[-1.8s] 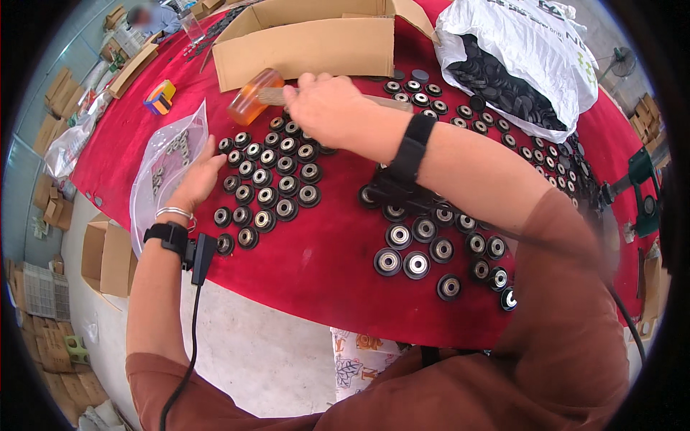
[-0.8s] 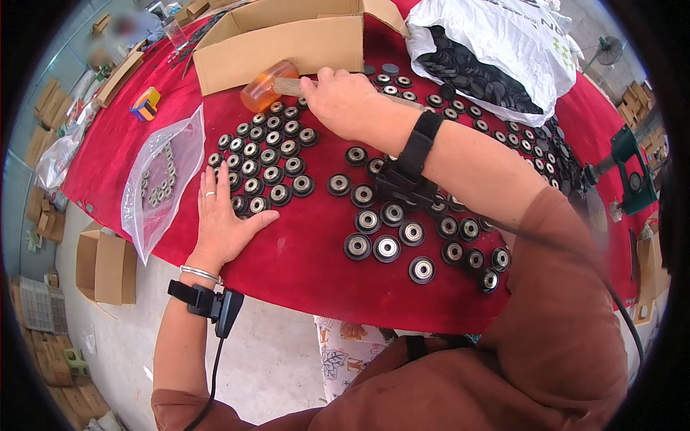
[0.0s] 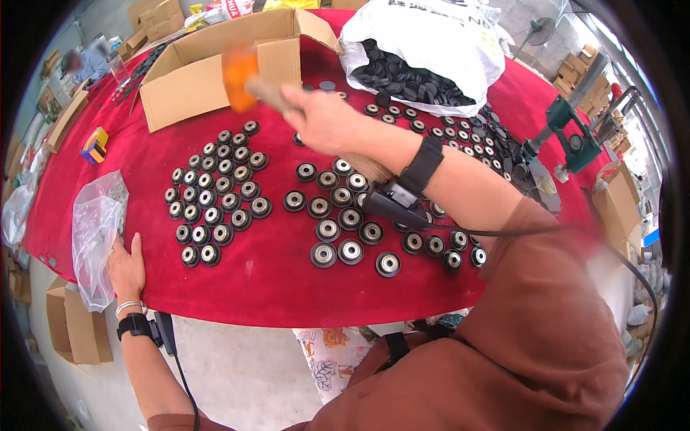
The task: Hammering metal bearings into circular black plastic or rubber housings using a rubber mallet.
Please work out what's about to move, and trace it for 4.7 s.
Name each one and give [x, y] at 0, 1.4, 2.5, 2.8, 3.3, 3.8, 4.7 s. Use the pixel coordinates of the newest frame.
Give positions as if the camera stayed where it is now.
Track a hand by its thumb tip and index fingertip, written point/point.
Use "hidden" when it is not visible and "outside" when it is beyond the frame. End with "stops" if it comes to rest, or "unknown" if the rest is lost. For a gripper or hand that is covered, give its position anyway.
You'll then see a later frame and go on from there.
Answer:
orange mallet with wooden handle: [259, 88] [253, 118] [266, 142] [237, 129] [262, 171] [256, 189] [208, 147]
right hand: [287, 116]/[284, 93] [285, 144]/[275, 120] [312, 175]/[294, 141] [298, 170]/[278, 127] [317, 205]/[294, 168] [334, 230]/[303, 190] [262, 185]/[247, 150]

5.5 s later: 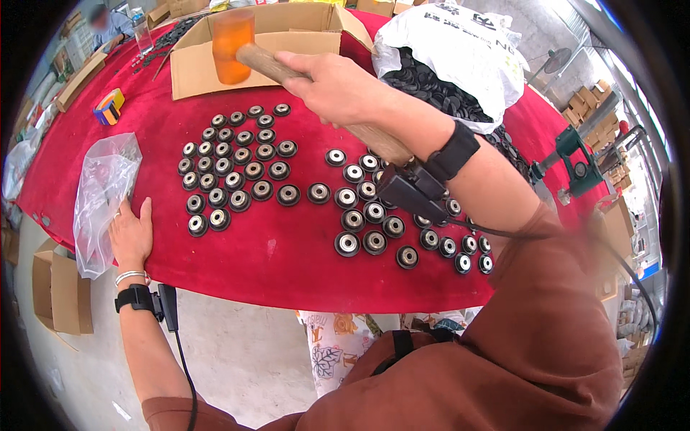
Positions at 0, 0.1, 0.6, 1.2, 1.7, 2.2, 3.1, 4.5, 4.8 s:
orange mallet with wooden handle: [253, 56] [248, 59] [230, 99] [215, 96] [182, 112] [209, 126] [180, 136] [194, 206] [232, 163]
left hand: [145, 201]/[123, 197] [144, 199]/[122, 196] [145, 201]/[123, 198] [145, 202]/[123, 202] [146, 200]/[125, 197] [147, 201]/[124, 194] [147, 199]/[124, 193] [144, 198]/[122, 189] [168, 221]/[158, 204]
right hand: [287, 89]/[277, 61] [278, 89]/[271, 61] [253, 109]/[244, 95] [247, 117]/[237, 93] [215, 134]/[207, 106] [242, 136]/[229, 111] [233, 152]/[209, 124] [254, 227]/[230, 197] [315, 206]/[281, 156]

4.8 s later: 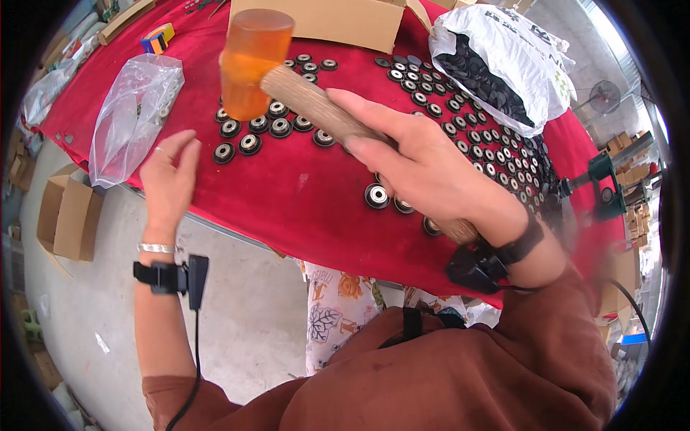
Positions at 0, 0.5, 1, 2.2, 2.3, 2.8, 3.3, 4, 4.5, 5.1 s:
orange mallet with wooden handle: [280, 83] [226, 129] [256, 118] [264, 95] [260, 89] [290, 74] [303, 78] [276, 57] [277, 56] [263, 40]
left hand: [193, 146]/[188, 128] [225, 166]/[174, 136] [227, 166]/[205, 135] unknown
right hand: [354, 142]/[329, 89] [281, 164]/[261, 129] [316, 157]/[297, 121] [309, 112]/[286, 80] [312, 111]/[289, 84] [348, 125]/[327, 88] [342, 94]/[329, 63] [313, 76]/[300, 48] [296, 72]/[283, 50] [289, 58]/[279, 43]

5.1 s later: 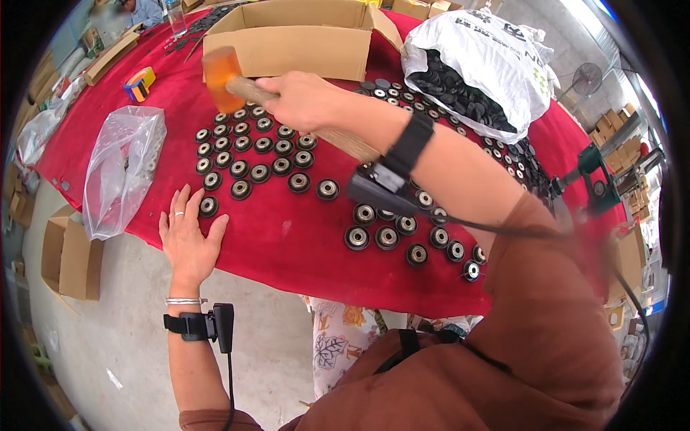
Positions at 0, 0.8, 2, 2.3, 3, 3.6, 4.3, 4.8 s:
orange mallet with wooden handle: [240, 87] [335, 119] [300, 144] [286, 134] [392, 146] [509, 135] [480, 140] [468, 148]
bunch of black wheels with bearings: [249, 151] [249, 151] [249, 151] [249, 151] [249, 151] [269, 140] [240, 148] [277, 148]
right hand: [267, 105]/[256, 88] [376, 143]/[361, 110] [349, 172]/[327, 142] [349, 164]/[326, 132] [447, 212]/[430, 168] [517, 207]/[503, 185] [502, 216]/[485, 189] [497, 218]/[477, 195]

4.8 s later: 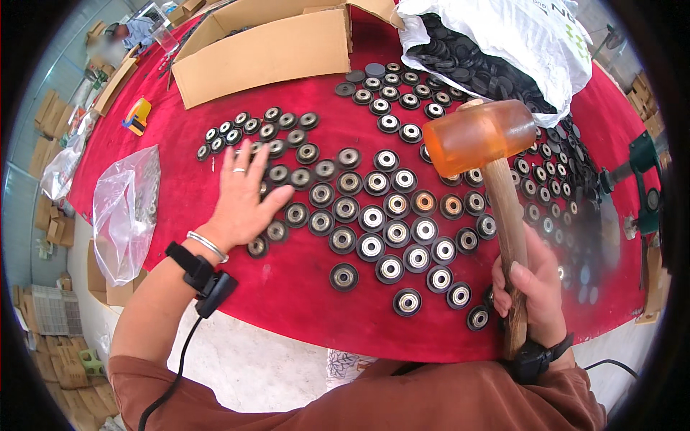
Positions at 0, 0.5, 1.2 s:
orange mallet with wooden handle: [487, 154] [485, 162] [476, 162]
bunch of black wheels with bearings: [264, 170] [287, 177] [319, 174]
left hand: [278, 189]/[263, 146] [266, 112]/[259, 96] [337, 107]/[326, 82]
right hand: [515, 266]/[501, 215] [511, 275]/[499, 220] [499, 278]/[497, 217]

